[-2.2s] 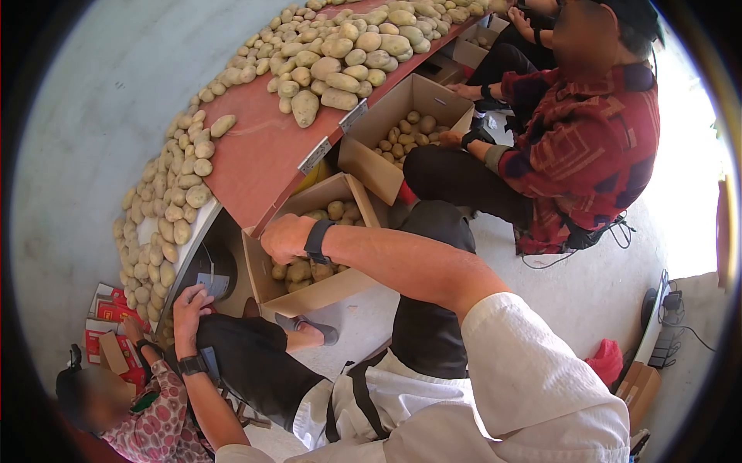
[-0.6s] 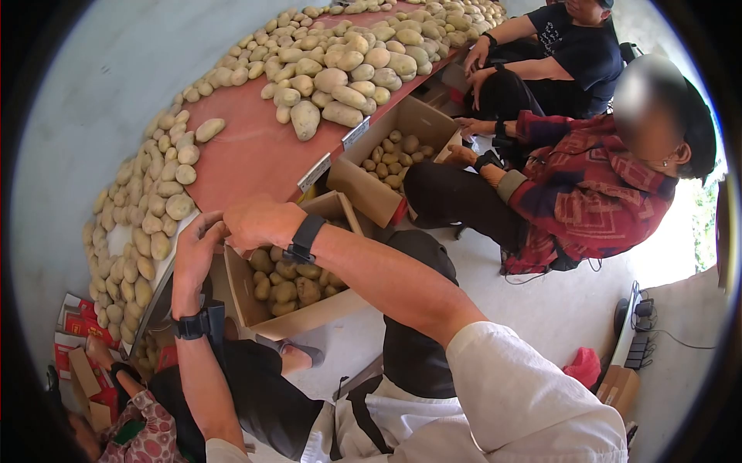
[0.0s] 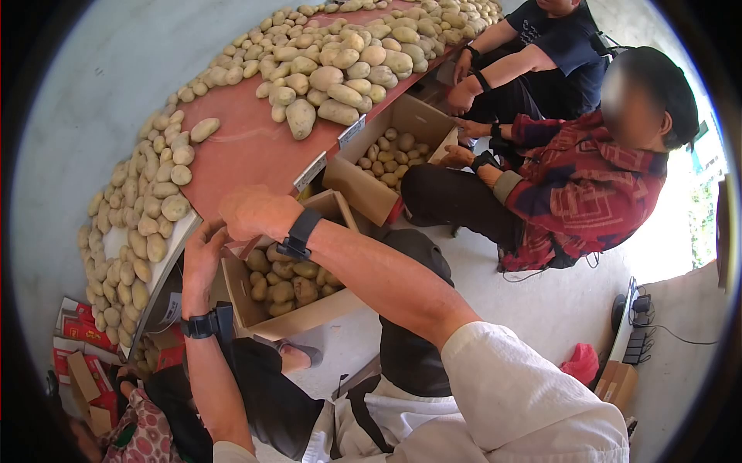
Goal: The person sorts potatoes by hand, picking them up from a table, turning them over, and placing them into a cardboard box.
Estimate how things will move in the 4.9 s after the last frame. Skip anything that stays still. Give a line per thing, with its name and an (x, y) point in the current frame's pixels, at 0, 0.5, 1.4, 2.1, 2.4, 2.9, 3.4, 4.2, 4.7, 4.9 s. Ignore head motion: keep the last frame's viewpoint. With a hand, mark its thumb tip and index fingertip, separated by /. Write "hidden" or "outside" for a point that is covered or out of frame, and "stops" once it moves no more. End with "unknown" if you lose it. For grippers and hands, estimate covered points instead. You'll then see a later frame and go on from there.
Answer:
right hand: (235, 228)/(237, 224) (233, 238)/(237, 230) (234, 241)/(235, 233) (241, 245)/(238, 237) (242, 247)/(237, 238) (245, 249)/(239, 237) (245, 249)/(237, 238) (243, 252)/(236, 240) (240, 242)/(238, 240) (243, 253)/(237, 241)

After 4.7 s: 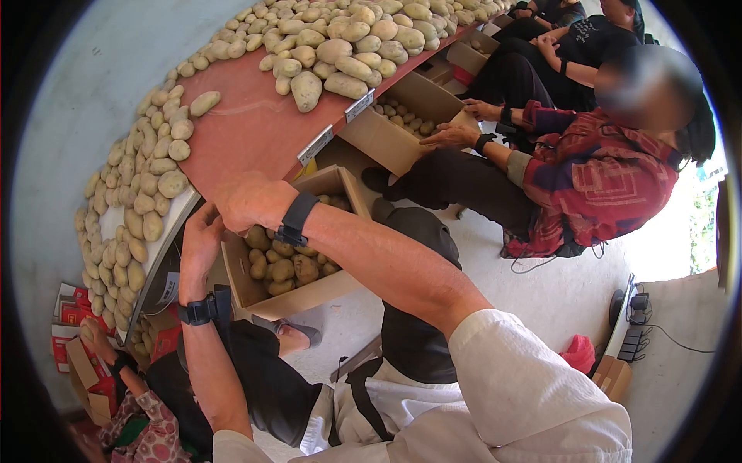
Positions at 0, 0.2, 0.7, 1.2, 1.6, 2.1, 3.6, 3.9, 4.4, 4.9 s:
large oval potato with a dark mark: (173, 184) (173, 184) (173, 184) (173, 184) (173, 184) (173, 184) (173, 184) (173, 184) (188, 187) (228, 192)
left hand: (227, 212)/(231, 208) (227, 211)/(232, 208) (228, 213)/(231, 208) (228, 215)/(232, 207) (229, 216)/(233, 206) (228, 215)/(233, 205) (139, 208)/(143, 195) (127, 212)/(133, 200) (123, 218)/(131, 205) (126, 210)/(132, 198)
right hand: (240, 217)/(237, 215) (242, 228)/(236, 216) (243, 228)/(237, 217) (243, 224)/(240, 217) (241, 226)/(239, 218) (239, 224)/(238, 218) (179, 189)/(174, 175) (174, 190)/(168, 177) (184, 200)/(185, 184) (221, 203)/(225, 183)

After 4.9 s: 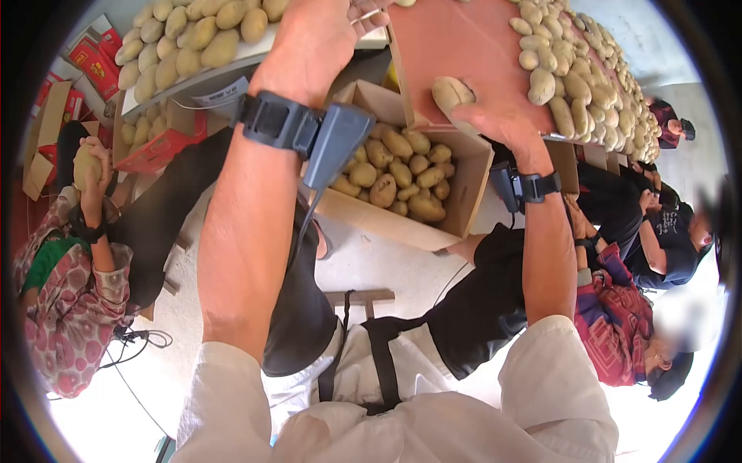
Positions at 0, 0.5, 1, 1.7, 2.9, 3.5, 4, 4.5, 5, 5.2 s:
large oval potato with a dark mark: (453, 97) (454, 173) (460, 170) stops
pale oval potato: outside outside outside outside outside (435, 59) (480, 126) hidden hidden hidden
pale round potato: outside outside outside outside outside (439, 38) (488, 96) (495, 111) (470, 88) (481, 88)
left hand: outside outside outside (478, 71)/(482, 60) (485, 66)/(490, 57) (465, 58)/(458, 45) (471, 88)/(465, 87) (480, 90)/(483, 92) (461, 76)/(466, 80) (453, 65)/(456, 70)
right hand: (456, 108)/(460, 87) (467, 184)/(466, 164) (503, 167)/(498, 164) (480, 104)/(477, 88) outside (433, 76)/(435, 37) (487, 132)/(482, 84) (494, 148)/(474, 115) (462, 109)/(462, 82) (475, 100)/(460, 88)

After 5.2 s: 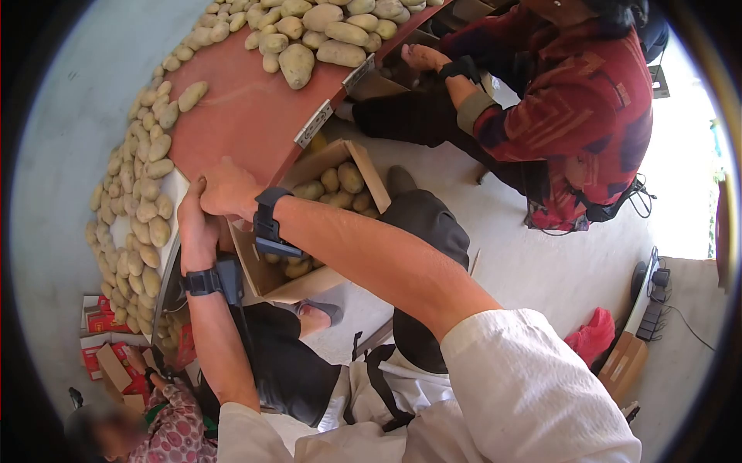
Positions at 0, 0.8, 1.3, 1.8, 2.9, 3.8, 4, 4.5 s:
pale oval potato: hidden hidden (230, 203) (284, 272) hidden hidden hidden hidden
pale round potato: (210, 174) (192, 146) (175, 151) (163, 193) (190, 283) hidden hidden hidden
left hand: (200, 178)/(212, 170) (245, 182)/(229, 171) (256, 192)/(253, 180) (292, 256)/(293, 258) (235, 247)/(234, 244) (216, 246)/(218, 244) (215, 243)/(216, 241) (211, 233)/(208, 228)
right hand: (207, 194)/(207, 190) (196, 149)/(203, 139) (190, 136)/(198, 133) (203, 131)/(208, 136) (247, 214)/(240, 202) (233, 248)/(220, 232) (239, 247)/(231, 236) (230, 232)/(226, 220)

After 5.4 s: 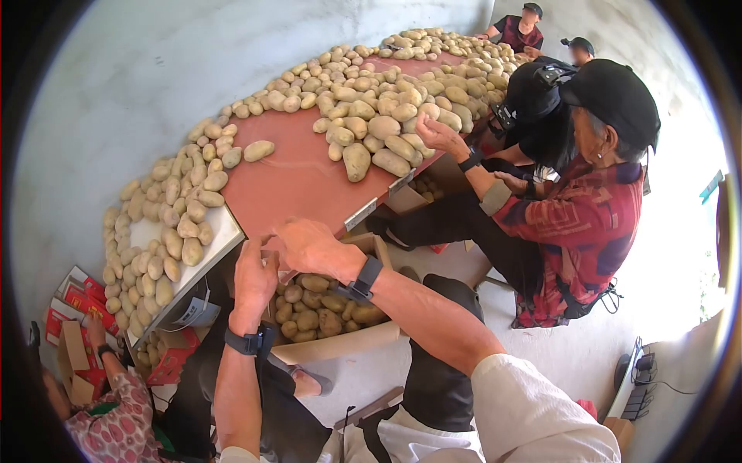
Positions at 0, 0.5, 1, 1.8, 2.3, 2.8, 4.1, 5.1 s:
left hand: (272, 254)/(267, 237) (269, 250)/(265, 230) (276, 246)/(267, 227) (261, 233)/(251, 216) (251, 230)/(255, 218) (258, 225)/(269, 221) (258, 218)/(269, 211) (161, 255)/(164, 250)
right hand: (286, 249)/(279, 236) (287, 261)/(274, 250) (282, 269)/(269, 251) (267, 260)/(259, 235) (256, 257)/(247, 232) (262, 257)/(250, 225) (269, 257)/(240, 219) (287, 216)/(275, 180)

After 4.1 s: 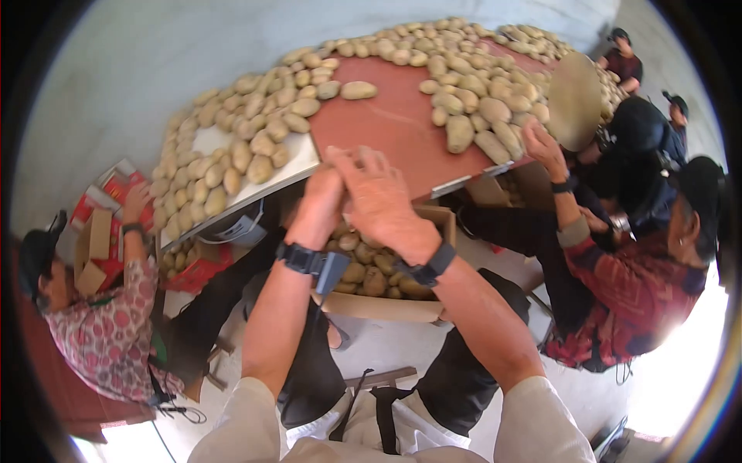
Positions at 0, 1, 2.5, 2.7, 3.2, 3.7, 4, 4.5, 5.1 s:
left hand: (350, 158)/(362, 155) (226, 167)/(231, 162) (284, 141)/(265, 123) (285, 141)/(267, 122) (282, 140)/(270, 120) (279, 134)/(265, 120) (284, 134)/(267, 120) (279, 132)/(262, 119) (272, 130)/(254, 123)
right hand: (351, 202)/(333, 154) (382, 166)/(380, 126) (354, 184)/(355, 164) (349, 194)/(350, 178) (344, 209)/(347, 188) (343, 209)/(344, 194) (339, 212)/(342, 198) (376, 186)/(366, 172) (377, 173)/(369, 152)

